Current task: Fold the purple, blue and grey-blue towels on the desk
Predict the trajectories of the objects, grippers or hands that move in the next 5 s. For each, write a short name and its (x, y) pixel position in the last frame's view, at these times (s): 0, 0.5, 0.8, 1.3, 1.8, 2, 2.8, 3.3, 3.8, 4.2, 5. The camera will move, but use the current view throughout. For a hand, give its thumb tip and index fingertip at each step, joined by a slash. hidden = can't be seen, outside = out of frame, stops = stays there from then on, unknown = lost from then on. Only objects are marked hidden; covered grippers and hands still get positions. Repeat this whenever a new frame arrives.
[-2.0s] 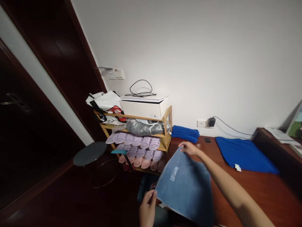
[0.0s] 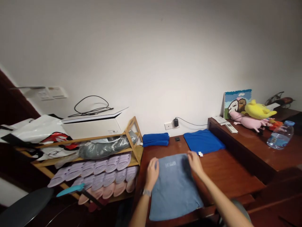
grey-blue towel with white lettering: (174, 185) (173, 181) (177, 179) (178, 185) (180, 185) (180, 185) (181, 182) stops
left hand: (158, 161)/(159, 161) (162, 196)/(163, 184) (175, 197)/(174, 185) (179, 185)/(181, 177) (174, 193)/(174, 187) (180, 184)/(181, 176) (179, 170)/(178, 163) (176, 169)/(175, 162) (166, 168)/(164, 163) (164, 169)/(161, 163) (166, 168)/(166, 162)
right hand: (188, 155)/(185, 153) (195, 187)/(193, 177) (188, 190)/(187, 179) (187, 183)/(188, 175) (189, 173)/(187, 165) (186, 178)/(188, 170) (189, 175)/(191, 167) (184, 166)/(184, 159) (186, 163)/(186, 157) (186, 163)/(188, 157) (190, 164)/(190, 158)

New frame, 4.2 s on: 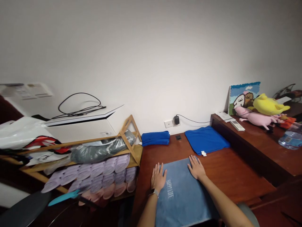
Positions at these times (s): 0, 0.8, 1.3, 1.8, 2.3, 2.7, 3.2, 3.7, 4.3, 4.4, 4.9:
left hand: (165, 171)/(162, 164) (167, 170)/(166, 163) (178, 170)/(178, 163) (174, 176)/(174, 167) (158, 185)/(155, 175) (181, 195)/(180, 182) (181, 199)/(180, 185) (169, 198)/(168, 185) (180, 194)/(178, 181) (172, 196)/(170, 184) (185, 194)/(183, 182)
right hand: (188, 164)/(190, 156) (193, 165)/(193, 158) (188, 165)/(188, 158) (188, 167)/(188, 159) (193, 173)/(194, 165) (188, 193)/(187, 180) (193, 194)/(191, 181) (194, 193)/(193, 181) (193, 189)/(193, 178) (197, 189)/(196, 178) (189, 186)/(188, 176)

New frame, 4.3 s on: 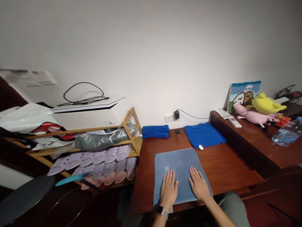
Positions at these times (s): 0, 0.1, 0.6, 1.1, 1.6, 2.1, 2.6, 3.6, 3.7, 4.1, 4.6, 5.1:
left hand: (176, 181)/(175, 170) (169, 182)/(168, 172) (181, 181)/(180, 171) (175, 181)/(175, 170) (160, 184)/(157, 174) (176, 159)/(175, 152) (160, 160)/(158, 154) (159, 161)/(158, 154) (163, 159)/(162, 153) (168, 159)/(166, 153) (161, 158)/(160, 153) (163, 157)/(161, 152)
right hand: (189, 178)/(189, 168) (192, 177)/(192, 168) (185, 175)/(184, 166) (185, 175)/(185, 166) (192, 167)/(193, 159) (182, 157)/(183, 151) (189, 154)/(191, 148) (190, 154)/(192, 148) (186, 155)/(187, 148) (179, 157)/(180, 151) (185, 154)/(187, 147) (185, 152)/(188, 146)

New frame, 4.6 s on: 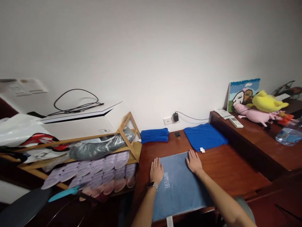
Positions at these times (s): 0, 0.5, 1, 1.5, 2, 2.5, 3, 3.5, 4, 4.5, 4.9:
grey-blue towel with white lettering: (181, 184) (181, 184) (179, 183) (182, 187) (213, 199) (209, 123) (204, 135) (211, 134) (217, 142) (205, 121) (203, 133)
left hand: (162, 165)/(161, 159) (163, 164)/(161, 157) (159, 219)/(163, 206) (155, 217)/(161, 211) (171, 173)/(170, 171) (187, 121)/(186, 120) (196, 151)/(197, 152) (194, 144)/(198, 144) (193, 119)/(193, 120) (193, 127)/(195, 128) (194, 147)/(196, 148)
right hand: (186, 159)/(188, 152) (186, 156)/(189, 150) (212, 209)/(203, 198) (220, 204)/(211, 196) (252, 161)/(245, 156) (230, 111)/(226, 108) (227, 140)/(223, 140) (238, 137)/(235, 135) (231, 115)/(227, 115) (226, 118)/(223, 117) (227, 139)/(222, 138)

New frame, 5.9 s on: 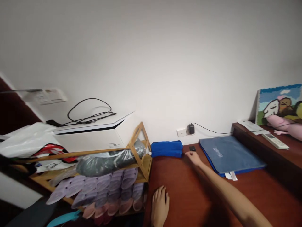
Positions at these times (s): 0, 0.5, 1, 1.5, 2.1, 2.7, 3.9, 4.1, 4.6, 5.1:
bright blue towel: (167, 146) (166, 147) (168, 130) (198, 194) hidden outside (253, 221) outside outside (204, 186)
left hand: (165, 194)/(167, 188) (165, 197)/(167, 189) (164, 195)/(167, 188) (168, 184)/(169, 179) (186, 192)/(187, 177) (122, 171)/(125, 158) (174, 222)/(171, 221) (159, 208)/(159, 206) (158, 203)/(151, 204) (144, 222)/(153, 213)
right hand: (188, 153)/(185, 155) (179, 143)/(178, 143) (163, 108)/(164, 107) (224, 65)/(223, 71) (211, 145)/(215, 145) (269, 127)/(266, 127) outside outside (300, 138)/(290, 138) outside/(299, 192)

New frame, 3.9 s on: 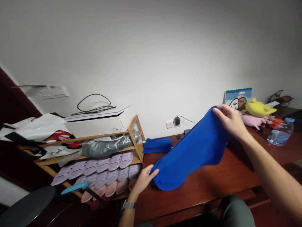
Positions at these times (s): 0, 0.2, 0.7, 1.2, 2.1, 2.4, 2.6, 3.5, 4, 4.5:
bright blue towel: (193, 150) (191, 156) (189, 165) (181, 150) (187, 181) (187, 183) (188, 183) (189, 178) stops
left hand: (159, 169)/(158, 172) (150, 163)/(150, 164) (149, 160)/(145, 163) (140, 177)/(146, 174) (153, 207)/(156, 202) (151, 183)/(151, 175) (151, 183)/(150, 175) (152, 174)/(150, 167) stops
right hand: (213, 109)/(212, 111) (224, 107)/(223, 110) (224, 116)/(224, 119) (231, 144)/(230, 148) (234, 181)/(233, 181) (213, 170)/(211, 165) (217, 174)/(214, 167) (194, 163)/(194, 157) (201, 159)/(200, 154) (207, 162)/(207, 156)

